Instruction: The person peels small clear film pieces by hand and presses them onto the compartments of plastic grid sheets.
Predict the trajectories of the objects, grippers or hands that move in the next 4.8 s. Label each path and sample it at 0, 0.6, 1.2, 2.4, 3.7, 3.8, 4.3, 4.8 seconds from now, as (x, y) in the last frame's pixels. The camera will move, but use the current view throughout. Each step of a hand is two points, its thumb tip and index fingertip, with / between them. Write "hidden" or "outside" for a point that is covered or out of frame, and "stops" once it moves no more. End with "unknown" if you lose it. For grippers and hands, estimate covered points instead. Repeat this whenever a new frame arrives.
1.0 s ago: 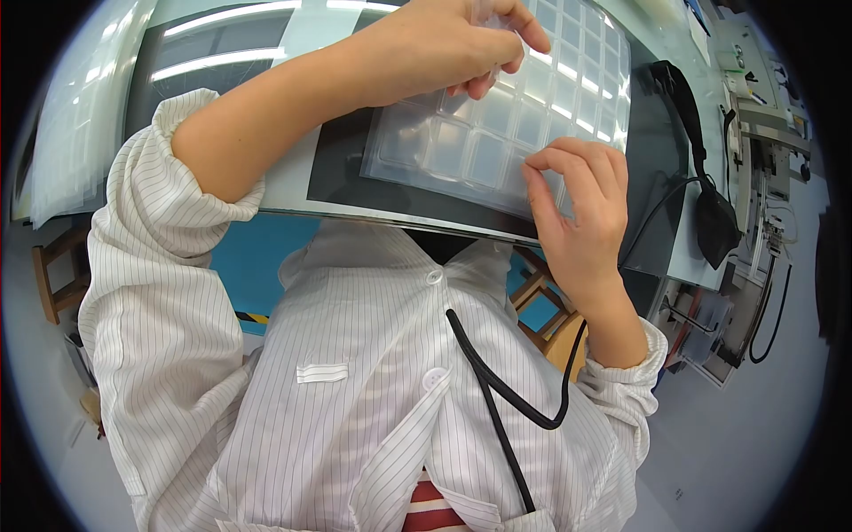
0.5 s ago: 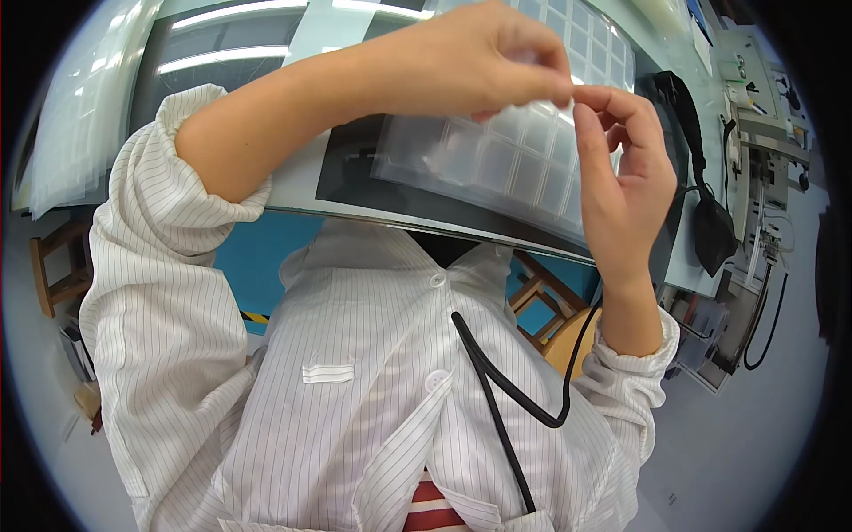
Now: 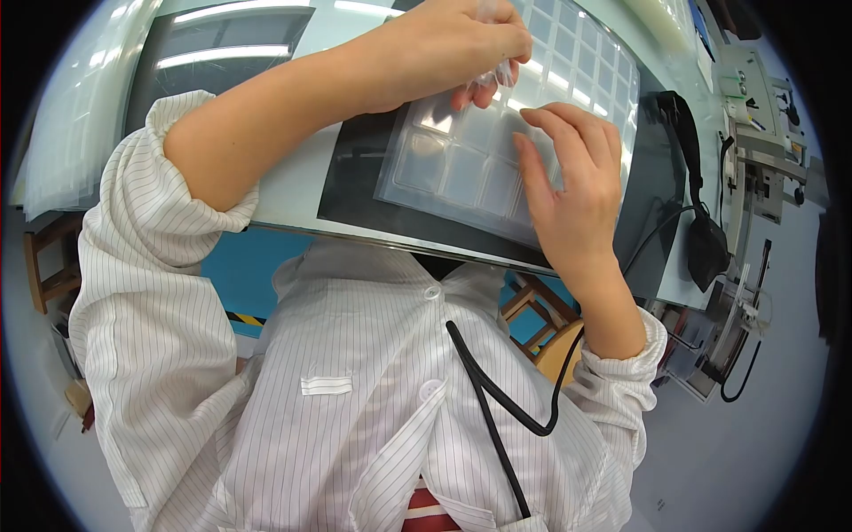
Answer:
bunch of small clear film pieces: (497, 60) (504, 32) (509, 64) (508, 84) (470, 26) (471, 23) (472, 28) (460, 75)
left hand: (524, 43)/(513, 67) (559, 59)/(536, 74) (536, 83)/(538, 99) (585, 89)/(541, 124) (491, 44)/(487, 40) (487, 47)/(480, 40) (492, 47)/(487, 46) (534, 43)/(490, 72)
right hand: (524, 142)/(530, 127) (544, 130)/(552, 113) (548, 156)/(555, 139) (567, 111)/(571, 102) (488, 121)/(476, 103) (486, 122)/(475, 104) (488, 118)/(486, 101) (495, 148)/(504, 138)

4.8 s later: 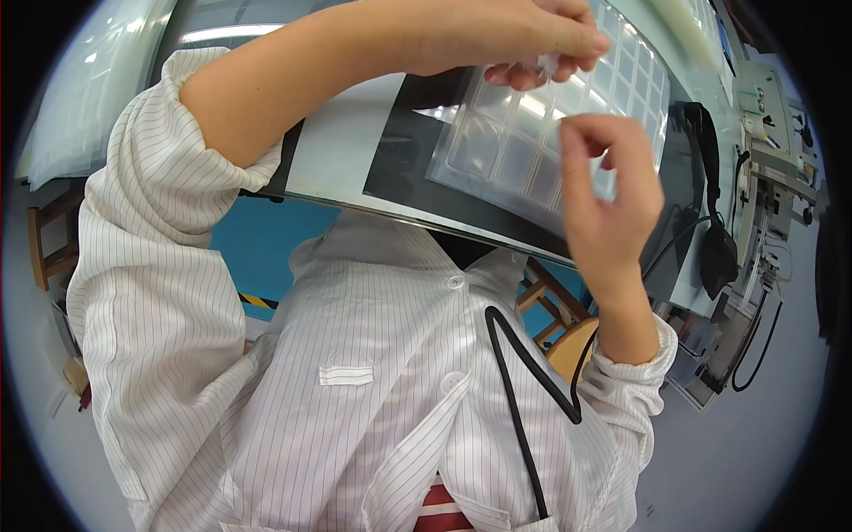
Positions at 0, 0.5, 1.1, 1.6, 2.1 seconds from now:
bunch of small clear film pieces: (543, 63) (551, 65) (557, 92) (541, 44) (536, 51)
left hand: (611, 48)/(569, 65) (583, 49)/(576, 63) (619, 87)/(586, 109) (556, 14)/(568, 29) (551, 22)/(561, 34)
right hand: (563, 132)/(574, 124) (546, 158)/(555, 144) (605, 112)/(618, 104) (527, 116)/(528, 93) (532, 104)/(534, 91)

